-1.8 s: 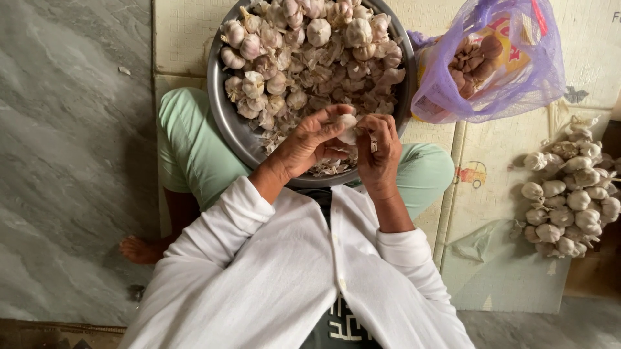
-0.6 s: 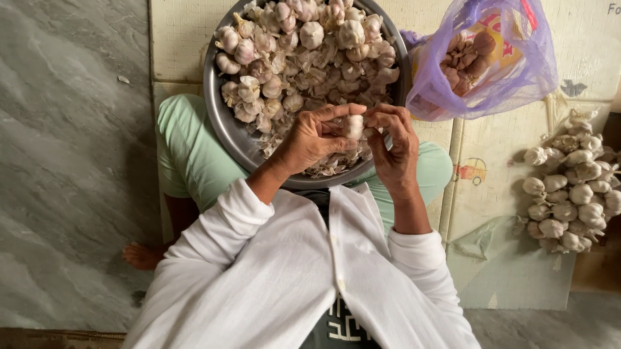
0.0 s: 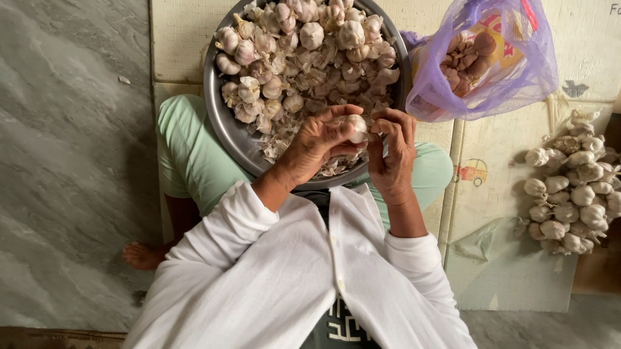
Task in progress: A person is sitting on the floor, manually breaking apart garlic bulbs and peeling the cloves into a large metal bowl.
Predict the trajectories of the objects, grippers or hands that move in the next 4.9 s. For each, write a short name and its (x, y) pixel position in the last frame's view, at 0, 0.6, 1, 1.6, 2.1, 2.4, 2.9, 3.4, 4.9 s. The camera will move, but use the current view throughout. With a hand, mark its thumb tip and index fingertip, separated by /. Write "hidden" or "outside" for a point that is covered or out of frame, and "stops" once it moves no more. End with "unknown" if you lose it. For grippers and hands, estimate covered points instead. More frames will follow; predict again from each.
white garlic bulb: (354, 128) (347, 116) (336, 103) (343, 122) (341, 132) (338, 132) (338, 133) (331, 132) (343, 129)
left hand: (353, 128)/(359, 110) (336, 111)/(342, 98) (320, 95)/(333, 90) (334, 115)/(354, 96) (338, 110)/(357, 116) (338, 110)/(348, 129) (343, 107)/(343, 133) (324, 97)/(344, 129) (343, 113)/(353, 119)
right hand: (369, 131)/(371, 131) (368, 140)/(367, 140) (363, 149)/(363, 149) (373, 135)/(369, 128) (349, 140)/(355, 129) (339, 142)/(345, 135) (341, 141)/(343, 140) (346, 146)/(347, 143) (339, 139)/(349, 131)

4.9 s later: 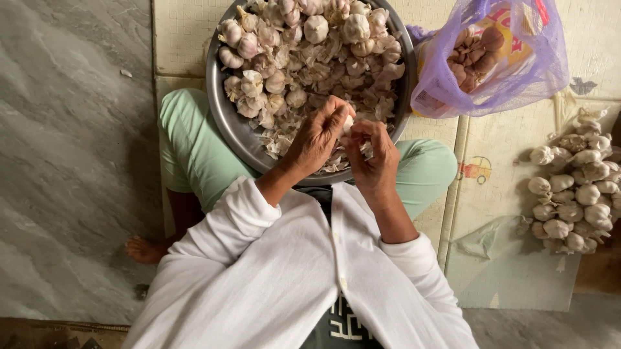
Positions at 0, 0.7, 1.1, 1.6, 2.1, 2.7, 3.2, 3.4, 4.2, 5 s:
white garlic bulb: (345, 125) (345, 119) (344, 124) (345, 123) (339, 113) (347, 119) (345, 126) (345, 126) (335, 118) (336, 133)
left hand: (346, 109)/(356, 115) (341, 108)/(350, 109) (339, 115)/(354, 108) (338, 109)/(349, 101) (329, 103)/(338, 95) (347, 112)/(345, 100) (351, 113)/(347, 107) (351, 112)/(347, 108) (336, 95)/(344, 104) (342, 101)/(352, 127)
right hand: (341, 135)/(352, 127) (343, 128)/(349, 122) (354, 128)/(353, 126) (363, 134)/(361, 135) (363, 136)/(364, 134) (352, 132)/(363, 118) (349, 137)/(357, 130) (348, 136)/(359, 123) (351, 143)/(354, 141) (331, 146)/(343, 136)

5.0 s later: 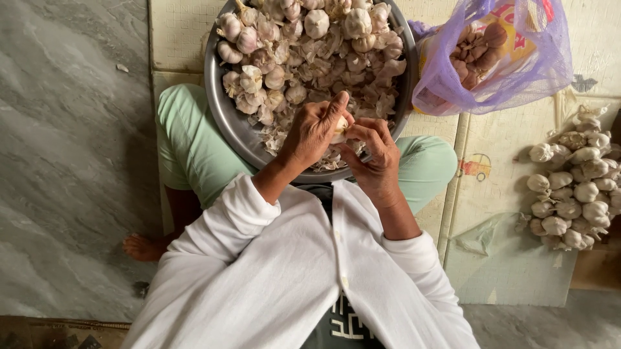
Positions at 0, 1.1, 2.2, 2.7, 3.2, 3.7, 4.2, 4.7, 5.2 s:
white garlic bulb: (339, 129) (336, 127) (340, 135) (342, 134) (341, 137) (333, 130) (327, 125) (341, 128) (342, 127)
left hand: (346, 96)/(355, 123) (332, 84)/(351, 122) (339, 101)/(351, 124) (350, 108)/(351, 129) (341, 97)/(351, 132) (311, 79)/(347, 121) (304, 81)/(341, 113) (329, 89)/(357, 120) (328, 90)/(349, 112)
right hand: (334, 142)/(346, 132) (344, 145)/(345, 145) (340, 148)/(354, 134) (341, 147)/(348, 138) (346, 144)/(347, 143) (339, 158)/(339, 157) (352, 152)/(353, 154) (340, 143)/(353, 133) (340, 141)/(354, 130)

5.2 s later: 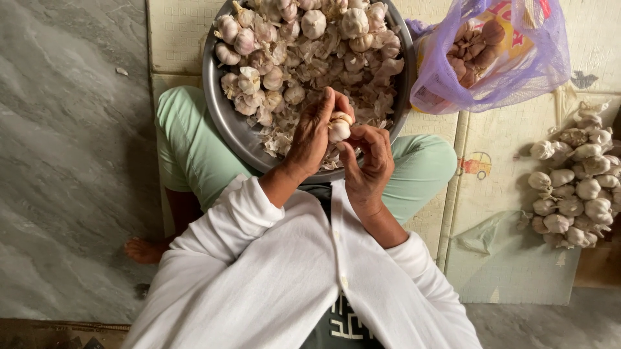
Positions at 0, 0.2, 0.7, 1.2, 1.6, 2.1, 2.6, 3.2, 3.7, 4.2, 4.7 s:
white garlic bulb: (340, 127) (340, 127) (341, 129) (328, 116) (326, 120) (336, 128) (335, 124) (346, 116) (354, 113) (359, 115) (360, 121)
left hand: (325, 91)/(347, 112) (329, 92)/(348, 111) (329, 91)/(348, 109) (311, 80)/(335, 101) (309, 80)/(336, 104) (327, 89)/(346, 116) (322, 88)/(339, 115) (335, 104)/(349, 98) (354, 114)/(347, 102) (369, 131)/(369, 92) (362, 138)/(370, 99)
right hand: (338, 141)/(352, 129) (338, 141)/(353, 129) (344, 142)/(350, 142) (342, 154)/(344, 153) (369, 133)/(376, 125) (346, 137)/(347, 135) (347, 133)/(355, 126) (341, 132)/(356, 120) (367, 122)/(370, 106) (378, 122)/(376, 101) (359, 137)/(375, 123)

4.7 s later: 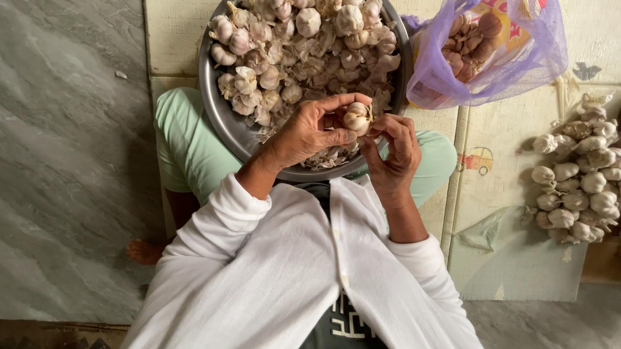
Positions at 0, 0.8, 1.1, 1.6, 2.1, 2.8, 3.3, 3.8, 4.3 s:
white garlic bulb: (357, 118) (356, 116) (362, 111) (365, 101) (343, 95) (340, 111) (354, 96) (357, 106) (353, 105)
left hand: (360, 135)/(366, 95) (358, 128)/(367, 95) (365, 122)/(374, 88) (364, 116)/(374, 80) (333, 94)/(353, 75) (337, 84)/(339, 80) (356, 119)/(354, 80) (351, 127)/(354, 87) (342, 119)/(350, 88)
right hand: (357, 134)/(373, 120) (361, 132)/(371, 127) (373, 127)/(388, 116) (376, 119)/(382, 115) (360, 143)/(354, 123) (362, 107)/(341, 88) (362, 108)/(367, 87) (384, 100)/(374, 97) (373, 104)/(371, 103)

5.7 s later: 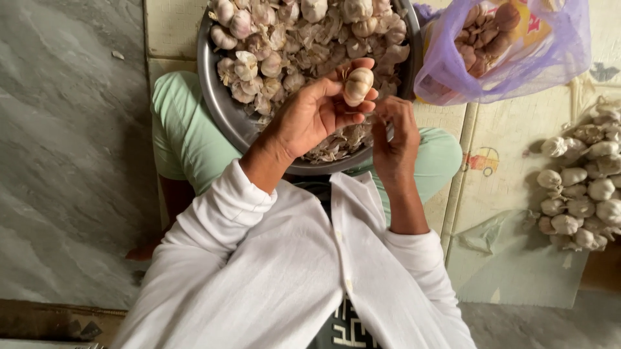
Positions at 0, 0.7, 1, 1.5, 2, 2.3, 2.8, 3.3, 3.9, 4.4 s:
white garlic bulb: (358, 85) (351, 99) (363, 103) (379, 112) (379, 127) (388, 129) (433, 91) (499, 40) stops
left hand: (339, 88)/(368, 65) (348, 74)/(366, 87) (343, 65)/(364, 61) (391, 121)/(390, 95) (363, 96)/(357, 100) (390, 126)/(385, 117) (327, 118)/(316, 120) (267, 75)/(270, 68) (299, 132)/(310, 109) (303, 138)/(311, 118)
right hand: (375, 123)/(377, 109) (376, 118)/(363, 97) (360, 118)/(371, 85) (367, 116)/(390, 88) (375, 136)/(388, 108) (382, 139)/(398, 112) (434, 98)/(460, 74) (395, 121)/(394, 106) (326, 131)/(323, 108) (332, 128)/(320, 108)

